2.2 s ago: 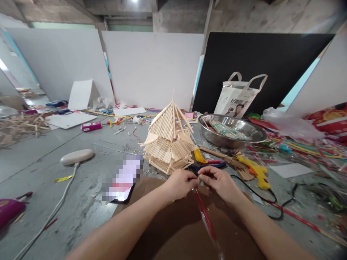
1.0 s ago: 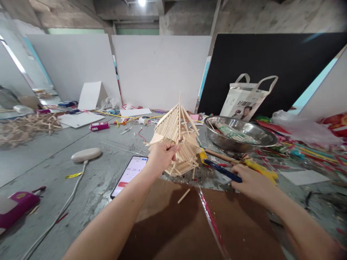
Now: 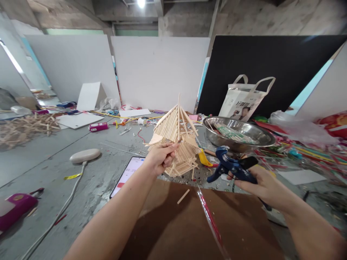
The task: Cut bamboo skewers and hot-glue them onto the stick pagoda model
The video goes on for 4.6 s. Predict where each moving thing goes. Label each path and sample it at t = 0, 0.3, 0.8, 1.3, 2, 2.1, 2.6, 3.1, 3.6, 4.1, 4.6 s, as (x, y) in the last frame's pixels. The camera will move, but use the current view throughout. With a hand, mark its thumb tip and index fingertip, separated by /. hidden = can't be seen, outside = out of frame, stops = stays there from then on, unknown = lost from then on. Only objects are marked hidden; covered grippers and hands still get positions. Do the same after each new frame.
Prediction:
blue pipe cutter: (230, 165) (236, 161) (228, 159) (227, 167) (216, 175) (216, 175) (215, 176) (213, 176) stops
short bamboo stick: (178, 143) (188, 151) (211, 177) (202, 166) (202, 170) (202, 170) (202, 170) (201, 171) stops
left hand: (180, 144)/(176, 149) (190, 155)/(190, 161) (214, 178)/(211, 185) (205, 168)/(204, 173) (205, 171)/(207, 176) (205, 171)/(207, 176) (205, 172)/(205, 177) (202, 171)/(204, 176) stops
right hand: (233, 179)/(232, 177) (233, 175)/(228, 171) (227, 171)/(218, 166) (222, 178)/(218, 168) (218, 186)/(210, 172) (218, 186)/(210, 172) (219, 188)/(211, 178) (217, 186)/(215, 183) (211, 186)/(214, 183) (215, 187)/(208, 174) (214, 186)/(209, 174)

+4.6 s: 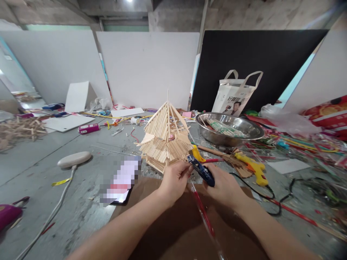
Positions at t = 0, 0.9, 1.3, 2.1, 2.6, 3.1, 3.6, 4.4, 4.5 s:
blue pipe cutter: (202, 171) (206, 163) (202, 166) (201, 169) (200, 169) (204, 166) (205, 171) stops
short bamboo stick: (190, 166) (191, 161) (167, 142) (169, 141) (168, 141) (170, 143) (193, 165) stops
left hand: (191, 168)/(195, 172) (191, 162)/(194, 168) (169, 140)/(169, 145) (170, 140)/(165, 143) (170, 140)/(165, 144) (170, 146)/(173, 151) (194, 164)/(193, 175) (196, 167)/(195, 176) (196, 167)/(195, 176)
right hand: (206, 180)/(201, 169) (209, 171)/(207, 162) (206, 175)/(204, 164) (206, 177)/(203, 166) (206, 177)/(202, 166) (208, 175)/(204, 164) (206, 181)/(200, 166) (206, 182)/(199, 170) (205, 182)/(199, 170)

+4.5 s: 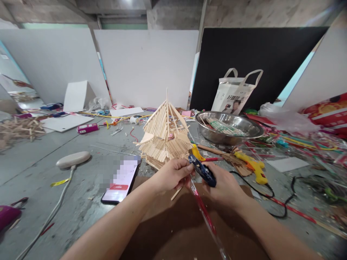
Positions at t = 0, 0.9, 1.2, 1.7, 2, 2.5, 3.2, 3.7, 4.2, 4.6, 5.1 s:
left hand: (195, 166)/(195, 175) (195, 170)/(194, 176) (191, 170)/(192, 175) (189, 170)/(193, 172) (189, 171)/(191, 172) (190, 171)/(192, 172) (189, 171)/(196, 172) (188, 170)/(193, 173) (190, 170)/(196, 173) stops
right hand: (204, 181)/(199, 169) (207, 182)/(203, 177) (206, 180)/(201, 173) (205, 181)/(198, 168) (204, 181)/(199, 169) (205, 182)/(202, 175) (205, 180)/(199, 169) (203, 181)/(197, 165) (206, 182)/(198, 167) (206, 182)/(199, 171) (205, 181)/(202, 176)

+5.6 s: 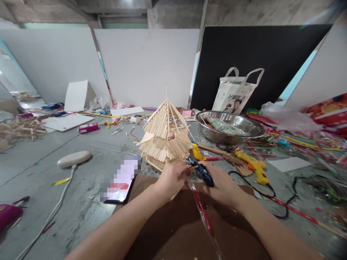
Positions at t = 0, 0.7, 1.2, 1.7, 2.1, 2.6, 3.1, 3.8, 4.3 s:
blue pipe cutter: (202, 172) (201, 171) (201, 170) (202, 170) (208, 165) (202, 170) (202, 171) (207, 161) (199, 165)
short bamboo stick: (190, 167) (190, 166) (190, 165) (190, 166) (191, 165) (191, 166) (190, 166) (191, 163) (166, 140)
left hand: (188, 170)/(193, 174) (191, 170)/(196, 173) (191, 171)/(197, 172) (191, 170)/(194, 174) (191, 166)/(194, 173) (189, 170)/(196, 170) (189, 170)/(195, 172) (192, 164)/(194, 170) (168, 141)/(170, 145)
right hand: (204, 183)/(197, 165) (205, 181)/(198, 167) (207, 181)/(200, 168) (206, 180)/(204, 175) (209, 174)/(204, 162) (202, 179)/(200, 166) (203, 180)/(201, 170) (208, 170)/(208, 161) (206, 173)/(205, 164)

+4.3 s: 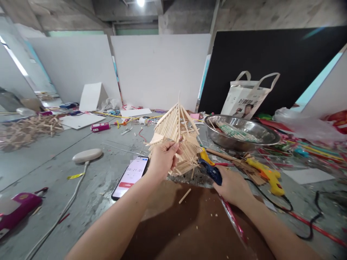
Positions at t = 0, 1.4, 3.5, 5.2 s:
blue pipe cutter: (211, 170) (207, 174) (214, 185) (214, 185)
yellow hot glue gun: (267, 173) (267, 173) (288, 153) hidden
left hand: (180, 144)/(181, 148) (181, 142)/(174, 146) (185, 148)/(181, 154) (180, 145)/(177, 150)
right hand: (216, 179)/(215, 169) (215, 183)/(212, 172) (277, 165)/(287, 164) unknown

